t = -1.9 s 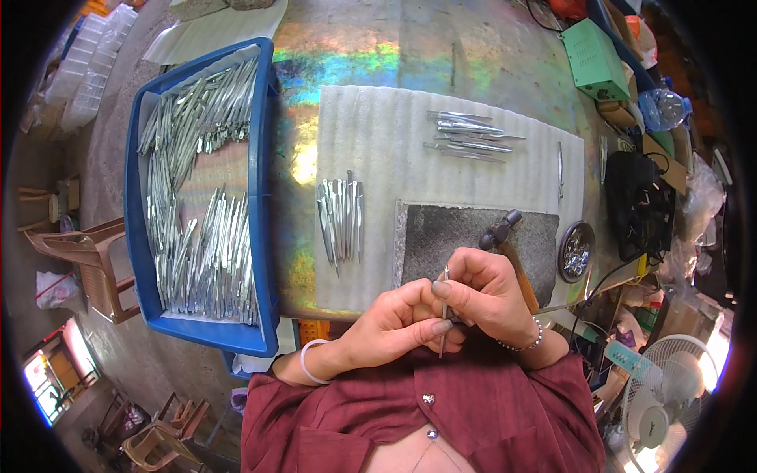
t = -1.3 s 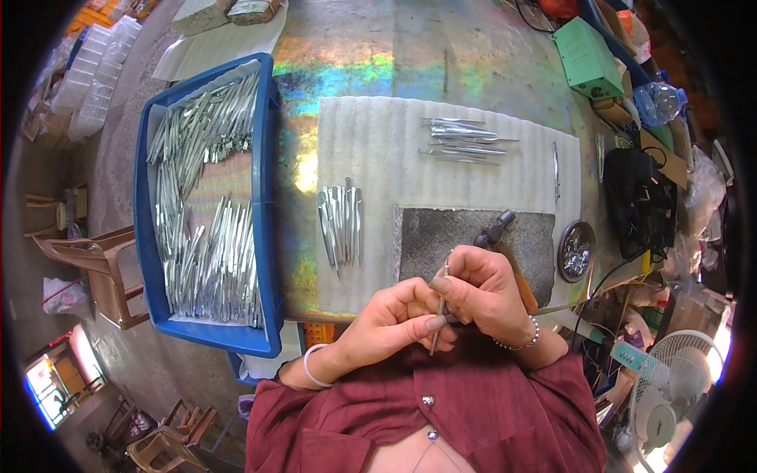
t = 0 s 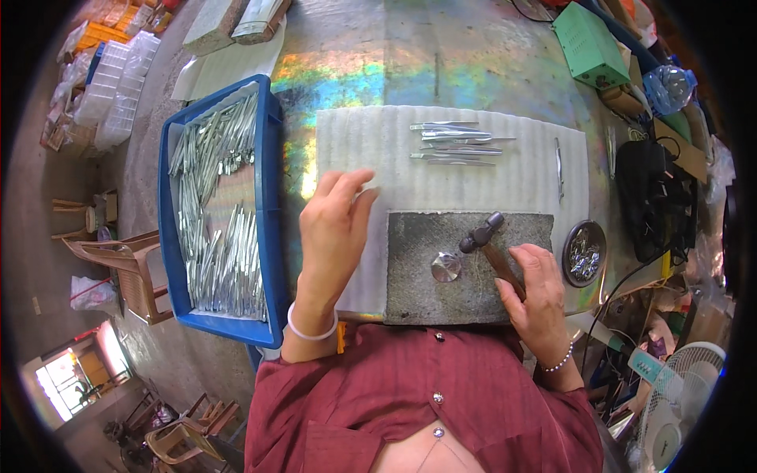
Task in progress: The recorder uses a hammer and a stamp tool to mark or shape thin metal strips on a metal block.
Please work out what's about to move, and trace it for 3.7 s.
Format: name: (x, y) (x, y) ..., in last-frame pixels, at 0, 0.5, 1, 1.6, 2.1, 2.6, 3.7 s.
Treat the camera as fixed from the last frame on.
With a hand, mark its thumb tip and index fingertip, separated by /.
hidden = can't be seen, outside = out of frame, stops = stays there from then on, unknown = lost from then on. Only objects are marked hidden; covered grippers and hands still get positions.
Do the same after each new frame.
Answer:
ball-peen hammer with wooden handle: (496, 257) (498, 256) (609, 250) (595, 235) (596, 235) (615, 241) (506, 266)
thin metal strip: hidden (431, 133) (411, 243) (418, 261) (384, 255) (376, 246) (424, 261)
left hand: (369, 191)/(365, 176) (406, 162)/(401, 154) (362, 256)/(369, 250) (405, 270)/(414, 261) (403, 261)/(409, 252) (399, 265)/(397, 249) (432, 267)/(443, 264)
right hand: (509, 281)/(516, 253) (512, 287)/(518, 261) (595, 260)/(599, 254) (587, 246)/(591, 249) (589, 245)/(593, 247) (598, 247)/(598, 245) (461, 288)/(469, 280)

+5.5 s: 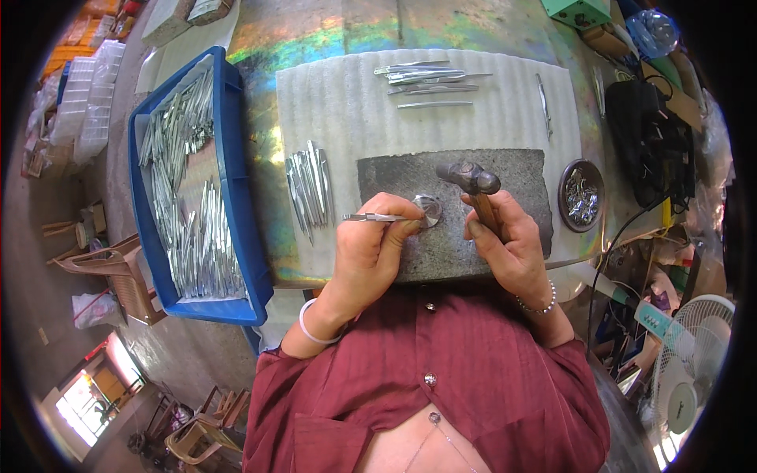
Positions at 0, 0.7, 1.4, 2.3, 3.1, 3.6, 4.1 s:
ball-peen hammer with wooden handle: (481, 206) (484, 204) (437, 308) (486, 272) (437, 263) (482, 290) (457, 294)
thin metal strip: (384, 218) (388, 218) (435, 245) hidden hidden (441, 235) (438, 230)
left hand: (411, 221)/(416, 215) (414, 222)/(416, 217) (433, 245)/(433, 222) (424, 235)/(432, 224) (425, 238)/(434, 228) (423, 231)/(426, 226) (419, 233)/(424, 226)
right hand: (472, 227)/(470, 199) (473, 224)/(471, 197) (441, 286)/(438, 269) (472, 279)/(477, 257) (452, 274)/(448, 235) (516, 300)/(508, 260) (522, 315)/(508, 279)

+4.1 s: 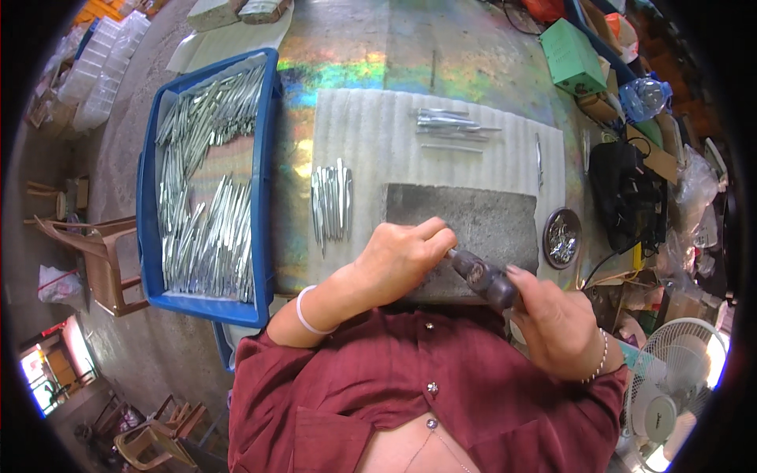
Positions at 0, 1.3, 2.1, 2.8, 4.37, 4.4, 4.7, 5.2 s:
ball-peen hammer with wooden handle: (494, 285) (479, 214) stops
thin metal strip: (451, 253) (401, 197) (408, 215) (458, 241) (467, 295) (468, 296) (478, 297) (494, 290)
thin metal strip: (539, 162) (539, 162) (554, 152) (471, 236) (470, 297) (471, 297) (483, 298) (498, 291)
left hand: (433, 255)/(440, 248) (423, 210)/(421, 188) (415, 223)/(427, 207) (449, 259)/(454, 242) (485, 279)/(471, 279) (485, 279)/(472, 280) (493, 261)/(482, 280) (513, 256)/(498, 273)
right hand: (528, 316)/(522, 283) outside (553, 151)/(555, 141) (462, 249)/(468, 232) (489, 238)/(491, 253) (490, 239)/(492, 254) (502, 239)/(504, 258) (525, 238)/(522, 254)

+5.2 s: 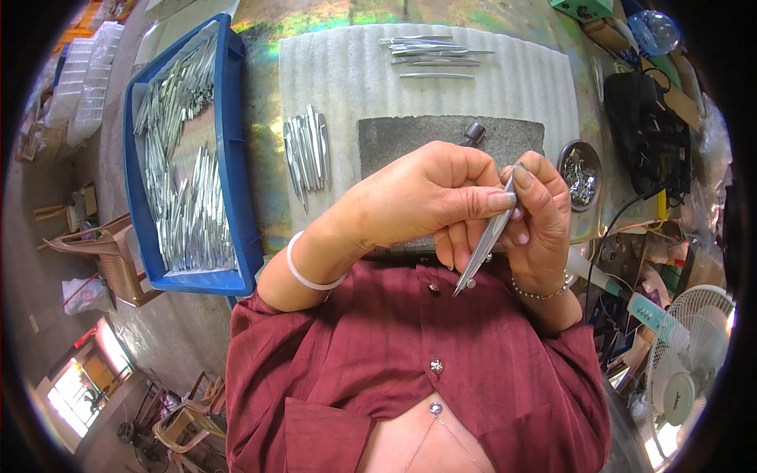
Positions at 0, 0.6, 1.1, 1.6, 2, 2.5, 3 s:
thin metal strip: (488, 235) (484, 227) (489, 213) (499, 202) (500, 199) (430, 239) (412, 248)
thin metal strip: (492, 238) (487, 226) (493, 207) (503, 193) (503, 189) (398, 243) (371, 261)
right hand: (524, 168)/(523, 190) (525, 164)/(519, 180) (533, 160)/(529, 170) (542, 151)/(540, 160) (543, 151)/(541, 161) (465, 171)/(459, 181) (441, 173)/(443, 191)

